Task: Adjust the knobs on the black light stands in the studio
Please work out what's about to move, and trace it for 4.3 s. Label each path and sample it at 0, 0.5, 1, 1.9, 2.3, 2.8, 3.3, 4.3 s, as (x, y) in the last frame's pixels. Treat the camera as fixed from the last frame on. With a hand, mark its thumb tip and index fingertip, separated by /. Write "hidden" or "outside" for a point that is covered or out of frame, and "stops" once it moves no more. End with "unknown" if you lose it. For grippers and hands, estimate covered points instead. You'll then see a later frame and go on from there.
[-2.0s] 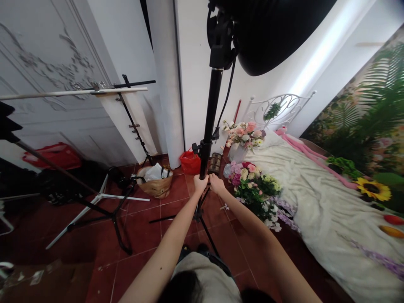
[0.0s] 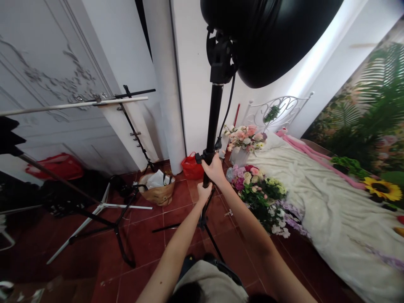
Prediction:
black light stand with dome lamp: (211, 136) (213, 136) (210, 164) (209, 167) stops
left hand: (211, 184)/(209, 188) (212, 193)/(208, 189) unknown
right hand: (202, 160)/(205, 152) (203, 157)/(204, 154) (202, 185)/(202, 180) (214, 188)/(210, 187) (213, 185)/(215, 184) (214, 189)/(214, 186) (212, 186)/(213, 185) unknown

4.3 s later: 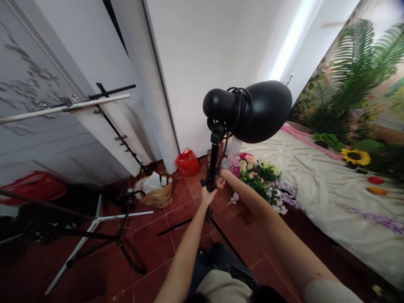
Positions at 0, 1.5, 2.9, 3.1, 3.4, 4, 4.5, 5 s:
black light stand with dome lamp: (213, 164) (206, 157) hidden hidden hidden hidden hidden hidden
left hand: (218, 189)/(216, 188) (226, 207)/(220, 201) unknown

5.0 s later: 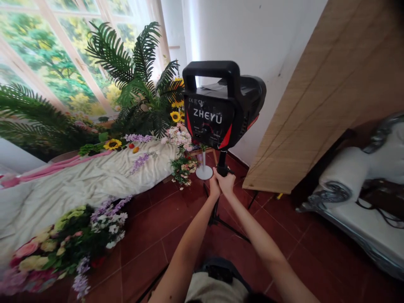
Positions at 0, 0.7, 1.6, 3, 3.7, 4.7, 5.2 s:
black light stand with black and red ZHEYU light: (222, 167) (226, 139) (226, 141) (226, 142) (226, 142) (228, 142) (226, 165)
right hand: (216, 169)/(219, 169) (218, 137)/(222, 140) (231, 193)/(229, 185) (230, 187)/(234, 192) (228, 190)/(229, 188) (232, 186)/(228, 185) (226, 201)/(220, 199)

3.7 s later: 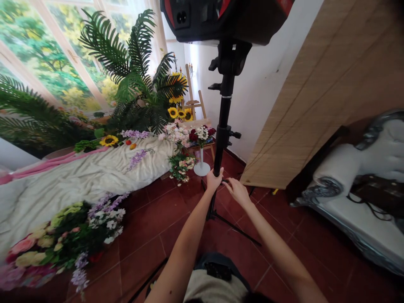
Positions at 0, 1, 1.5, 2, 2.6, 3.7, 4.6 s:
black light stand with black and red ZHEYU light: (222, 136) (224, 137) (222, 159) hidden hidden hidden hidden
left hand: (223, 170)/(222, 175) (216, 187)/(215, 184) unknown
right hand: (224, 184)/(225, 182) (228, 181)/(224, 180) (222, 195)/(217, 193) outside outside unknown

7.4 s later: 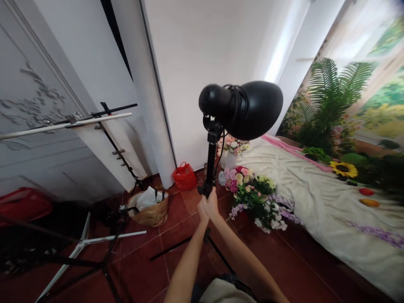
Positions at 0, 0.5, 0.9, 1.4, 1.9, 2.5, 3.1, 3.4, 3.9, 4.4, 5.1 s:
black light stand with dome lamp: (211, 166) (213, 149) (212, 149) (211, 149) (210, 148) (209, 148) (209, 149) (208, 150) (208, 151) (209, 146) (203, 152)
left hand: (207, 201)/(209, 199) (211, 201)/(210, 198) (212, 200)/(211, 198) (212, 197)/(211, 198) (213, 197)/(211, 198) (212, 196)/(211, 198) (213, 197)/(212, 198) (213, 197)/(212, 199) (213, 197)/(212, 198) (212, 197)/(212, 198) (220, 198)/(212, 194)

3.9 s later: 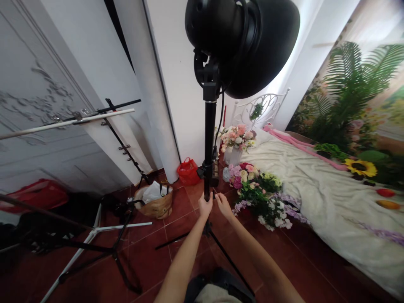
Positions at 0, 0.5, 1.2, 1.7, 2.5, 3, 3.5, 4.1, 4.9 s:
right hand: (216, 196)/(215, 199) (221, 218)/(218, 221) outside unknown

